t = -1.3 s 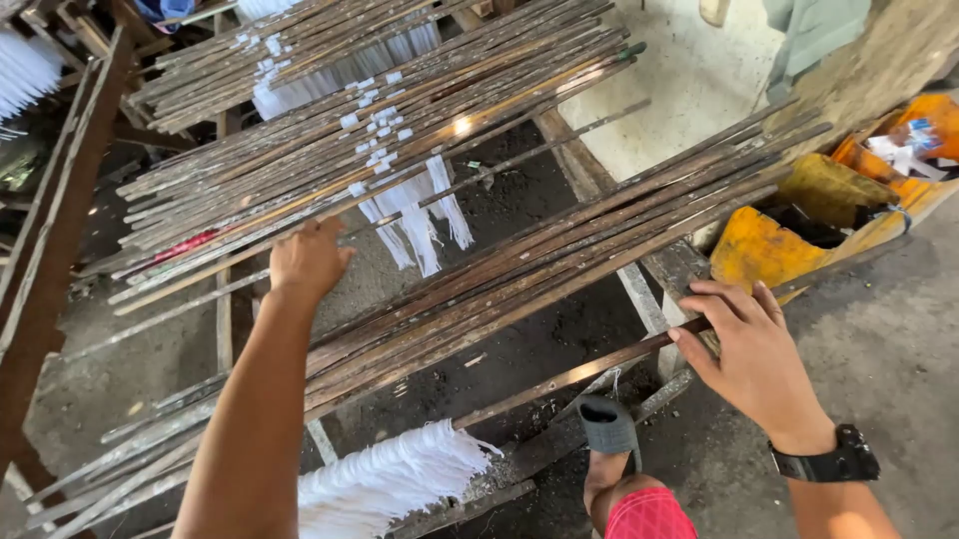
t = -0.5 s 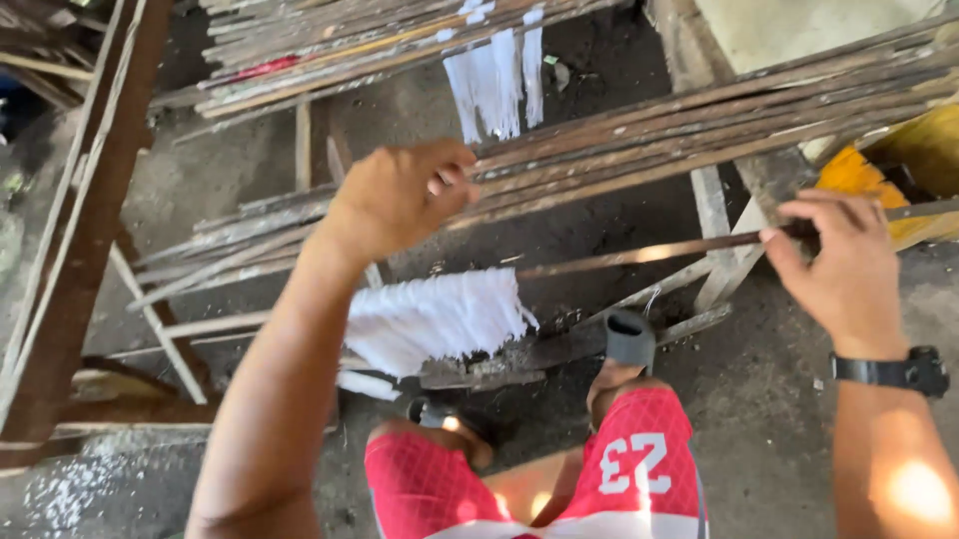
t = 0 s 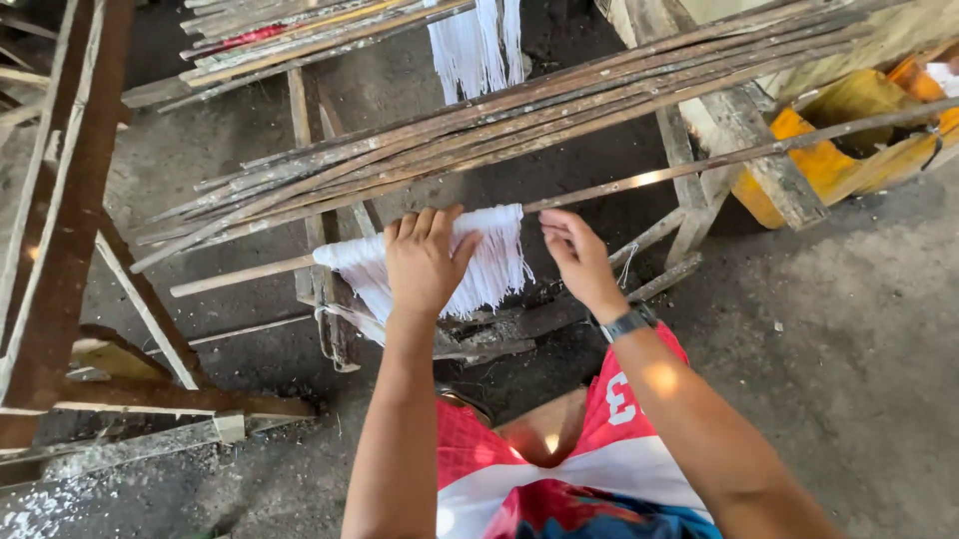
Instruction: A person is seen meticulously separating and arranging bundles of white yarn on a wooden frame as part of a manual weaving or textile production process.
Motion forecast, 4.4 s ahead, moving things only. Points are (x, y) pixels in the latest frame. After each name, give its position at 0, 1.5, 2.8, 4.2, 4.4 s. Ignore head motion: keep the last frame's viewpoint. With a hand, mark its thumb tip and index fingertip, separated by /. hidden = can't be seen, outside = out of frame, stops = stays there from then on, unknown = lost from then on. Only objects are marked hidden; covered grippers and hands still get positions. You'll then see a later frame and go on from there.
left hand: (480, 238)/(458, 212) (552, 257)/(537, 211) (537, 261)/(544, 242) (560, 246)/(570, 231) (573, 239)/(580, 237)
right hand: (549, 236)/(543, 216) (573, 220)/(568, 220) (549, 230)/(546, 229) (588, 241)/(578, 240) (591, 254)/(584, 252)

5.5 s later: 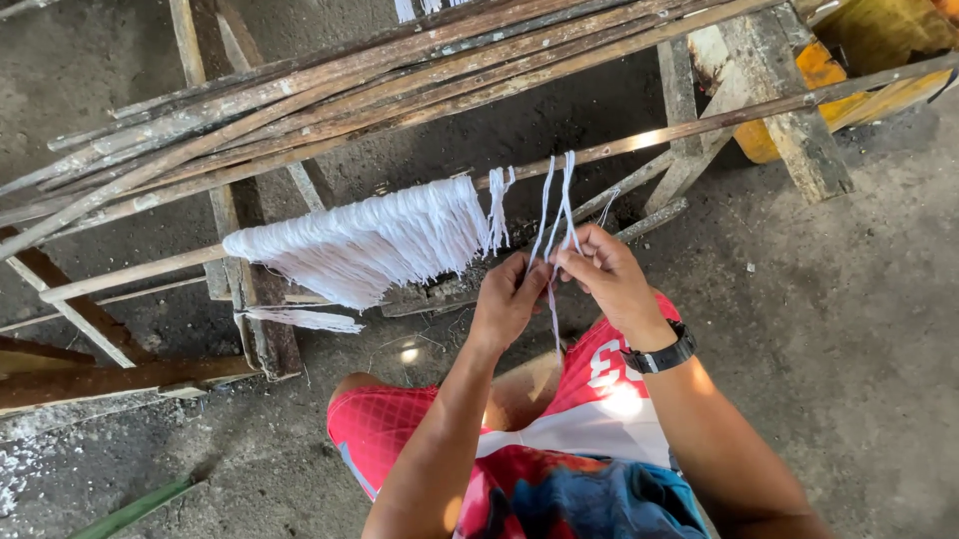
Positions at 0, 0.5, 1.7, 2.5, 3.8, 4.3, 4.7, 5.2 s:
small bunch of white yarn strands: (554, 237) (552, 219) (599, 203) (607, 183) stops
small bunch of white yarn strands: (498, 210) (498, 210) (498, 210) (511, 217) (509, 232) (508, 231) (511, 235) (529, 232)
left hand: (541, 267)/(549, 277) (538, 268)/(533, 273) (575, 260)/(568, 253) (512, 252)/(506, 209) (506, 235)/(506, 249) (497, 229)/(502, 237) (508, 237)/(503, 239) (509, 327)/(505, 330)
right hand: (560, 258)/(562, 254) (545, 242)/(543, 237) (600, 175)/(580, 181) (515, 219)/(512, 212) (519, 216)/(516, 216) (522, 216)/(518, 219) (509, 231)/(505, 222) (523, 228)/(519, 221)

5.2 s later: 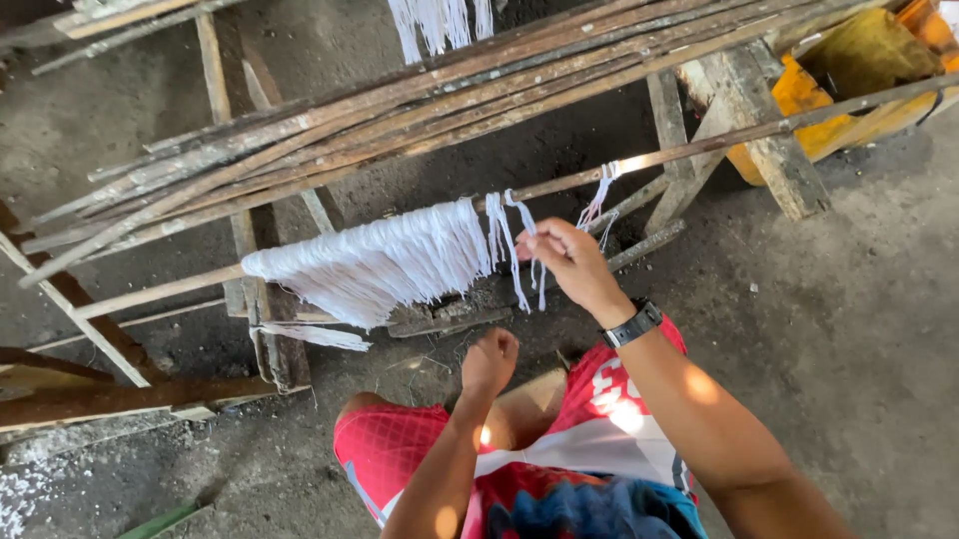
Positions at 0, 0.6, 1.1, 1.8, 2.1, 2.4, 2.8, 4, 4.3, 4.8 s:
small bunch of white yarn strands: (527, 247) (615, 208) (600, 200) stops
small bunch of white yarn strands: (496, 232) (496, 232) (499, 240) (572, 241) (558, 254) (557, 258) (546, 250) (532, 251) stops
small bunch of white yarn strands: hidden hidden hidden (491, 237) (493, 239) (494, 231) (494, 231) (501, 251) stops
left hand: (515, 344)/(511, 347) (502, 290)/(505, 278) (474, 261)/(463, 226) (495, 253)/(501, 247) (485, 265)/(482, 250) (546, 291)/(536, 283) (530, 288)/(534, 294) (496, 247)/(484, 232) (514, 260)/(502, 253) (517, 264)/(497, 265)
right hand: (524, 245)/(520, 238) (635, 248)/(639, 230) (502, 231)/(496, 219) (576, 219)/(575, 219) (556, 261)/(551, 252) (553, 270)/(549, 265) (556, 269)/(550, 261) (511, 245)/(501, 238) (509, 244)/(509, 238) (507, 241)/(510, 238)

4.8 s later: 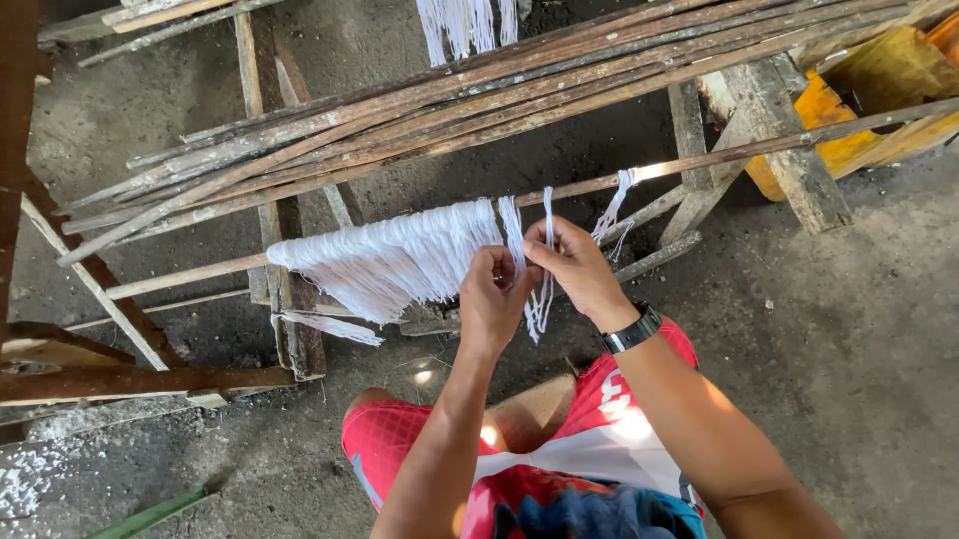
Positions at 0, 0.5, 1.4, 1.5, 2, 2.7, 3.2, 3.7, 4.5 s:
small bunch of white yarn strands: (548, 255) (550, 251) (554, 248) (552, 252) (571, 252) stops
small bunch of white yarn strands: (517, 255) (511, 261) (500, 264) (505, 268) (484, 262) (490, 264) (517, 263) stops
left hand: (531, 268)/(511, 268) (503, 264)/(510, 268) (494, 261)/(508, 262) (500, 265)/(515, 258) (482, 262)/(495, 265) (504, 288)/(510, 292) (563, 271)/(558, 268) (555, 270)/(558, 276) (547, 278)/(550, 277)
right hand: (523, 245)/(526, 242) (525, 243)/(525, 243) (546, 234)/(543, 237) (534, 247)/(533, 238) (566, 221)/(556, 224) (578, 270)/(571, 259) (561, 282)/(565, 274) (565, 282)/(568, 276) (571, 280)/(574, 277)

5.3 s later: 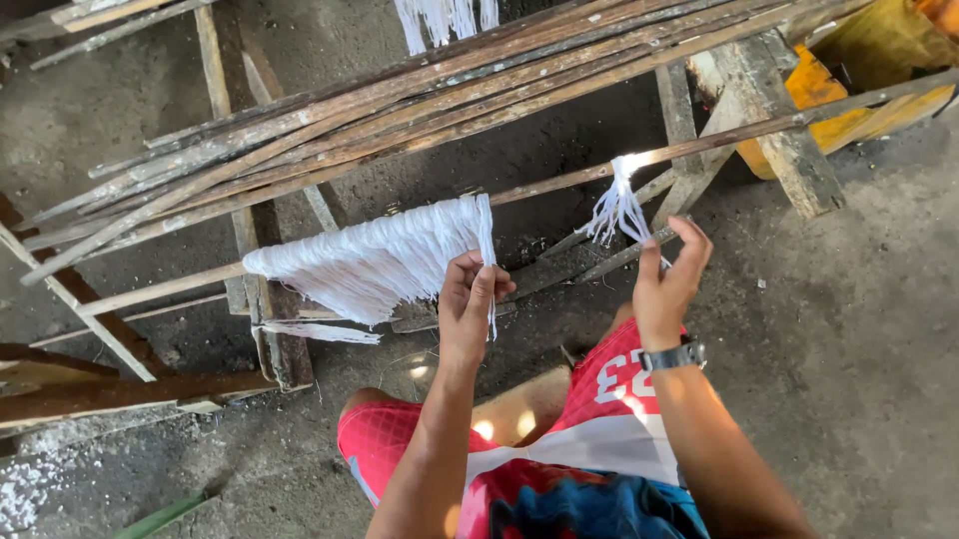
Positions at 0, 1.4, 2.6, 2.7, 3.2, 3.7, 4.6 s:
small bunch of white yarn strands: (631, 210) (656, 196) stops
small bunch of white yarn strands: (489, 258) (535, 259) (524, 255) (522, 248) (519, 234) (517, 240) (520, 253)
left hand: (484, 269)/(487, 258) (505, 269)/(515, 278) (515, 253)/(522, 251) (510, 253)/(527, 259) (516, 253)/(514, 250) (489, 238)/(509, 250) (511, 281)/(516, 286)
right hand: (650, 241)/(672, 221) (535, 259)/(526, 243) (547, 232)/(541, 235) (561, 221)/(555, 225) (556, 207)/(552, 208) (528, 225)/(526, 231) (518, 269)/(518, 258)

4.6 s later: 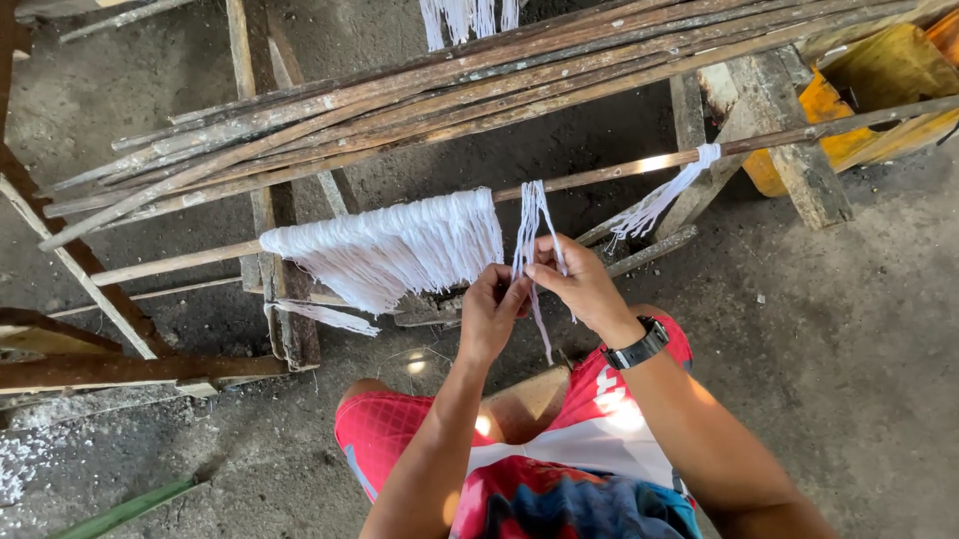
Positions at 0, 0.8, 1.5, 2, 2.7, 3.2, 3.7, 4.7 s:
left hand: (520, 279)/(524, 284) (525, 276)/(521, 282) (507, 323)/(508, 325) (518, 282)/(523, 287) (539, 274)/(535, 273) (538, 268)/(540, 276) (526, 265)/(530, 271) (533, 272)/(532, 272)
right hand: (529, 267)/(529, 257) (521, 269)/(518, 259) (531, 266)/(530, 262) (534, 266)/(531, 263) (546, 279)/(545, 268) (544, 285)/(544, 278) (563, 280)/(561, 276) (555, 262)/(550, 245)

